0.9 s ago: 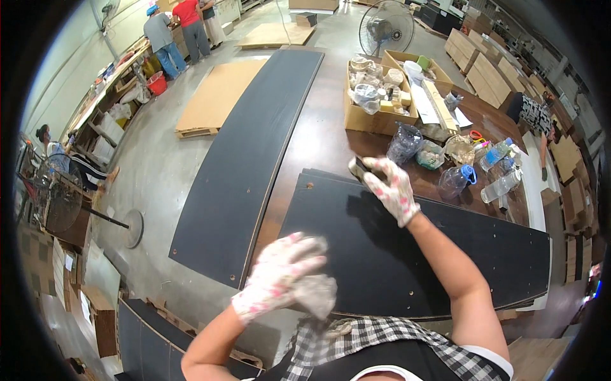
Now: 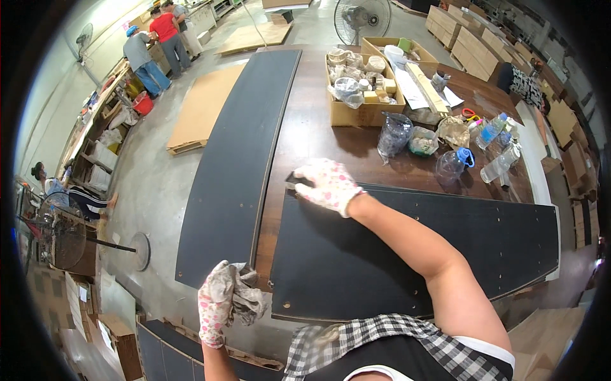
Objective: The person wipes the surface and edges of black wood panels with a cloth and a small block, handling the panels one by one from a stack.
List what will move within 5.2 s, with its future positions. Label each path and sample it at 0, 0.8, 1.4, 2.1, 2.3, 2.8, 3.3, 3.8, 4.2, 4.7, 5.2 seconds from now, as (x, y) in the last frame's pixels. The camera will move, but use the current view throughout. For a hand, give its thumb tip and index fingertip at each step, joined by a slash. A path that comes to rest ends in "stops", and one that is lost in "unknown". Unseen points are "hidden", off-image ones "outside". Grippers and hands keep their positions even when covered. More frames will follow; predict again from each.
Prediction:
crumpled gray cloth: (243, 292) (330, 272) (324, 266) (466, 256) (488, 249) (498, 227) (497, 231) (504, 232) (506, 231) (513, 260) (483, 274)
small dark sanding block: (295, 182) (385, 189) (463, 193) (506, 198) (532, 200) (553, 201) (552, 211) (545, 209) (548, 213) (526, 201) (507, 207)
left hand: (235, 279)/(232, 266) (320, 268)/(336, 240) (325, 255)/(330, 238) (461, 250)/(470, 230) (483, 244)/(493, 225) (495, 218)/(502, 201) (494, 221)/(500, 204) (499, 226)/(506, 207) (501, 225)/(508, 206) (508, 260)/(516, 239) (479, 273)/(486, 249)
right hand: (302, 189)/(303, 179) (393, 198)/(396, 186) (460, 195)/(462, 195) (510, 201)/(509, 196) (532, 200)/(532, 200) (551, 201)/(552, 200) (551, 214)/(552, 210) (545, 211)/(544, 208) (550, 216)/(550, 210) (529, 209)/(526, 200) (511, 212)/(508, 202)

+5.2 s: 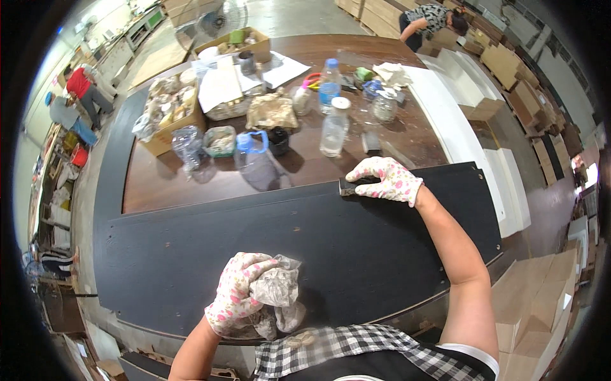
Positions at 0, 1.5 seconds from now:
crumpled gray cloth: (277, 295) (140, 236)
small dark sanding block: (349, 187) (245, 216)
left hand: (273, 293)/(276, 262) (128, 231)/(129, 216)
right hand: (359, 193)/(352, 179) (246, 218)/(247, 205)

